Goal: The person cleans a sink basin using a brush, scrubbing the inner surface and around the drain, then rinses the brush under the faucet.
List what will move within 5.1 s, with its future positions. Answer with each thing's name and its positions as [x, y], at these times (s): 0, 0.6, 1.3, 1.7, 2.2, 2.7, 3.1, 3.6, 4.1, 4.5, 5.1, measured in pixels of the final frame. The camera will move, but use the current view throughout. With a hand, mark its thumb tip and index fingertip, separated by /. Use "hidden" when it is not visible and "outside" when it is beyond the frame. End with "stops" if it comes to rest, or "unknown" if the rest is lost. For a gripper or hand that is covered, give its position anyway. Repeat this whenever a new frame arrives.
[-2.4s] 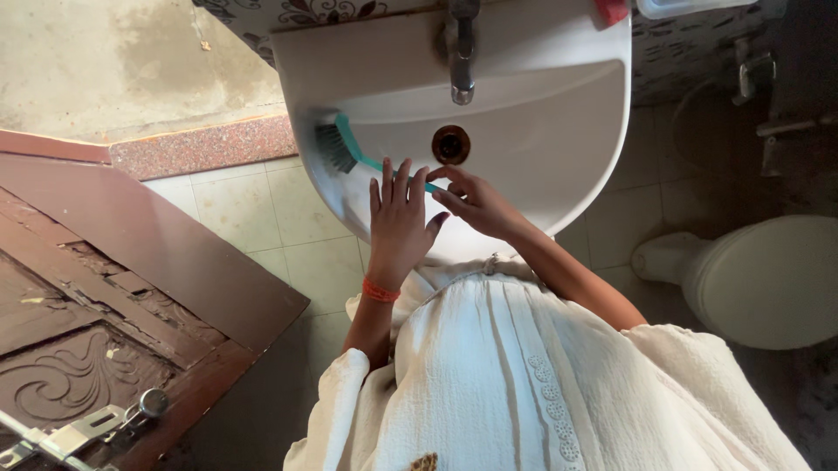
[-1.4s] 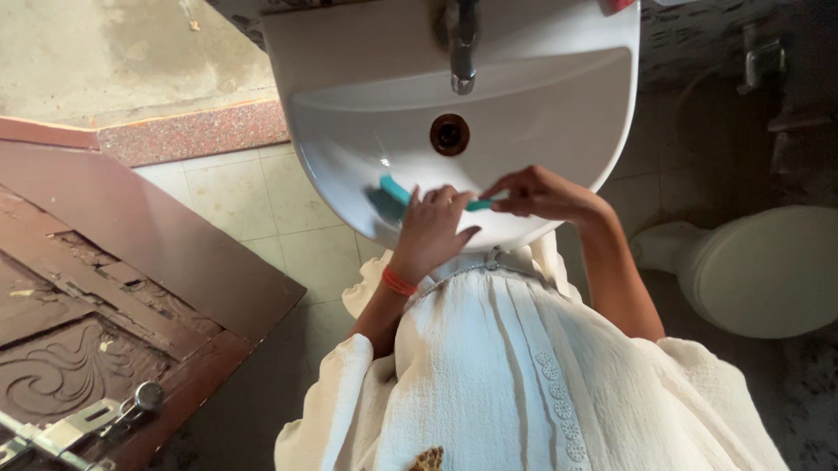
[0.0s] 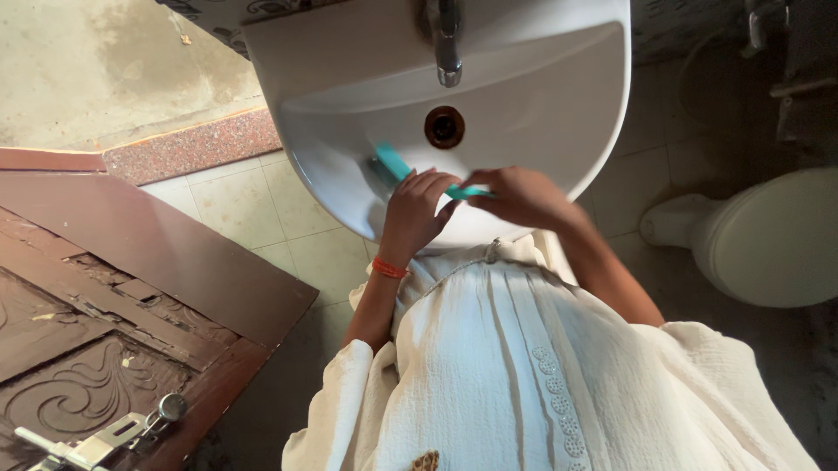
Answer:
teal scrub brush: [426, 182] [431, 172] [507, 207] [519, 175] [521, 156] [526, 155] [557, 131] [535, 157] [539, 172] [545, 171] [568, 187]
left hand: [454, 202]/[452, 177] [431, 181]/[443, 168] [478, 205]/[509, 197] [500, 223]/[504, 171] [486, 221]/[483, 182] [488, 231]/[489, 202] [513, 247]/[510, 210] [499, 215]/[497, 192] [498, 220]/[502, 201] [528, 201]/[530, 151] [534, 222]/[548, 208]
right hand: [469, 202]/[463, 185] [461, 229]/[451, 200] [483, 257]/[487, 243] [468, 232]/[475, 214] [465, 214]/[476, 202] [468, 204]/[482, 202] [489, 186]/[499, 184] [484, 203]/[491, 201] [487, 219]/[492, 219] [485, 221]/[496, 213] [522, 247]/[528, 226]

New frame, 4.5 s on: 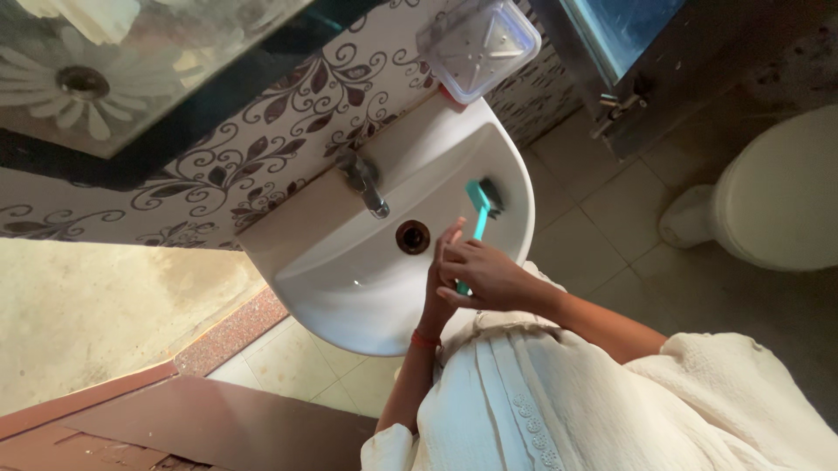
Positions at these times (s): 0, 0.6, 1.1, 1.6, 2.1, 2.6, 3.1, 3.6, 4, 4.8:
teal scrub brush: [477, 235] [500, 241] [483, 212] [477, 222] [451, 294] [457, 251] [456, 254] [430, 297] [430, 287] [395, 310]
left hand: [474, 263]/[459, 225] [496, 276]/[503, 260] [479, 231]/[481, 194] [480, 252]/[480, 221] [458, 300]/[457, 298] [456, 267]/[456, 267] [459, 268]/[461, 263] [428, 322]/[433, 314] [431, 296]/[438, 293] [404, 328]/[407, 313]
right hand: [442, 294]/[453, 282] [470, 307]/[471, 286] [457, 291]/[458, 270] [459, 292]/[446, 264] [466, 285]/[453, 250] [461, 266]/[455, 233] [454, 268]/[448, 247] [457, 282]/[444, 270] [453, 274]/[442, 258] [458, 263]/[444, 264]

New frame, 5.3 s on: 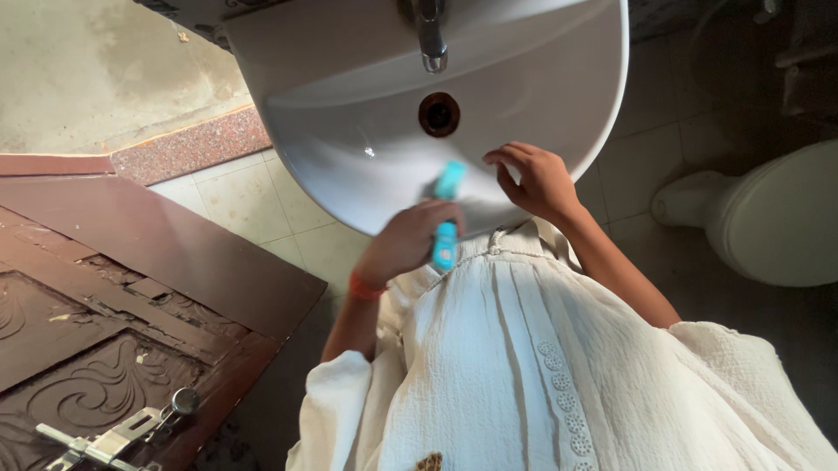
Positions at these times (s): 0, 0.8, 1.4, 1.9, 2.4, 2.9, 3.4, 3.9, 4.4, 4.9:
teal scrub brush: [446, 213] [446, 229] [383, 222] [408, 229] [363, 168] [492, 187] [457, 183] [519, 141] [581, 121] [531, 115]
left hand: [450, 229]/[454, 227] [446, 249]/[451, 244] [390, 247]/[395, 243] [415, 251]/[424, 238] [369, 183]/[373, 186] [492, 218]/[497, 210] [462, 211]/[468, 200] [507, 152]/[511, 136] [516, 180]/[510, 140] [514, 174]/[515, 146]
right hand: [499, 167]/[489, 162] [504, 164]/[491, 160] [507, 163]/[494, 161] [505, 164]/[494, 162] [506, 166]/[497, 163] [515, 156]/[504, 147] [508, 161]/[497, 151] [538, 185]/[521, 150] [576, 174]/[581, 155] [543, 154]/[542, 138]

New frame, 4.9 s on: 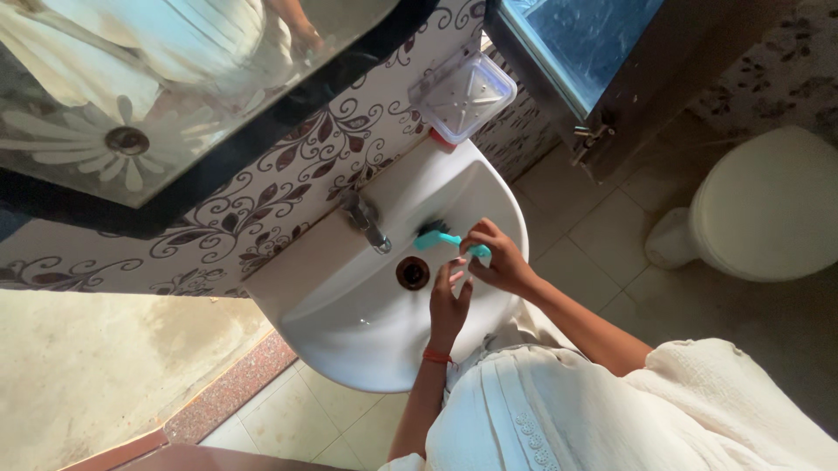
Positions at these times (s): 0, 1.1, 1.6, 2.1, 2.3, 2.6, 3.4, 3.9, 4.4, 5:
teal scrub brush: [452, 239] [479, 239] [504, 246] [452, 301] [458, 306] [460, 313] [448, 300] [463, 290] [464, 290] [468, 273]
left hand: [470, 281]/[460, 260] [466, 286]/[460, 269] [475, 300]/[459, 270] [477, 303]/[466, 288] [479, 310]/[478, 302] [487, 322]/[480, 318] [468, 306]/[471, 297] [486, 310]/[480, 290] [485, 310]/[478, 280] [480, 309]/[463, 273]
right hand: [475, 262]/[467, 252] [497, 250]/[495, 230] [523, 245]/[523, 229] [469, 310]/[460, 290] [469, 317]/[465, 305] [466, 325]/[473, 336] [434, 312]/[441, 323] [454, 292]/[457, 304] [446, 310]/[450, 317] [452, 306]/[446, 303]

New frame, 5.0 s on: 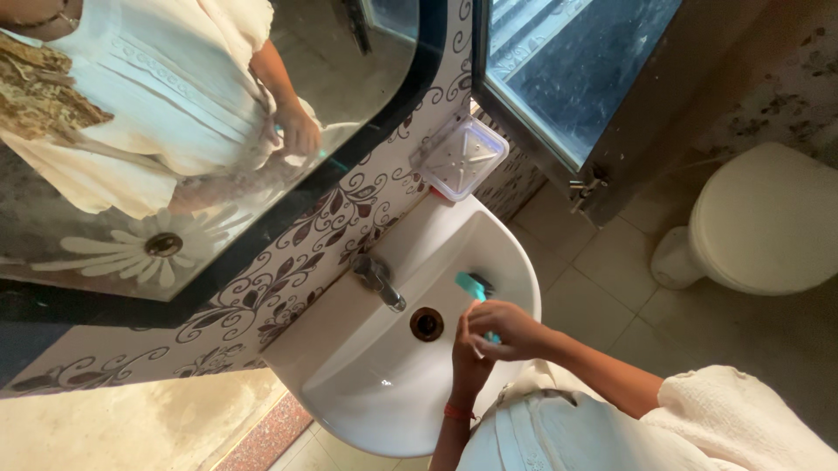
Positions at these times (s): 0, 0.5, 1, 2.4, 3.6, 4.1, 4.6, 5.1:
teal scrub brush: [482, 305] [505, 286] [495, 289] [495, 321] [487, 342] [482, 339] [482, 336] [491, 334]
left hand: [499, 338]/[477, 305] [508, 341]/[478, 302] [503, 340]/[480, 305] [505, 346]/[491, 315] [504, 341]/[494, 330] [500, 331]/[488, 332] [495, 333]/[483, 325] [486, 345]/[490, 324]
right hand: [472, 340]/[466, 338] [503, 312]/[515, 317] [488, 329]/[497, 330] [482, 353]/[483, 351] [484, 312]/[497, 330] [490, 307]/[499, 329] [471, 328]/[479, 340] [480, 392]/[491, 373]

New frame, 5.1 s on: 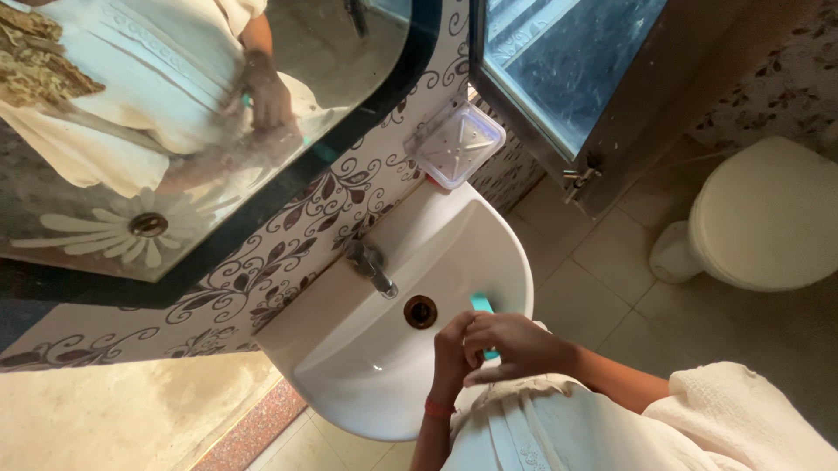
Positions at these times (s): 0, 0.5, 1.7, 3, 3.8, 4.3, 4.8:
teal scrub brush: [486, 326] [504, 312] [466, 315] [422, 365] [429, 344] [454, 310] [446, 297]
left hand: [480, 337]/[485, 316] [510, 326]/[511, 312] [477, 328]/[475, 318] [453, 355]/[437, 351] [448, 340]/[444, 326] [475, 324]/[471, 306] [468, 318]/[467, 293]
right hand: [472, 383]/[484, 365] [486, 385]/[509, 371] [456, 359]/[463, 357] [443, 332]/[457, 341] [443, 315]/[454, 332] [452, 339]/[462, 343] [449, 345]/[445, 343]

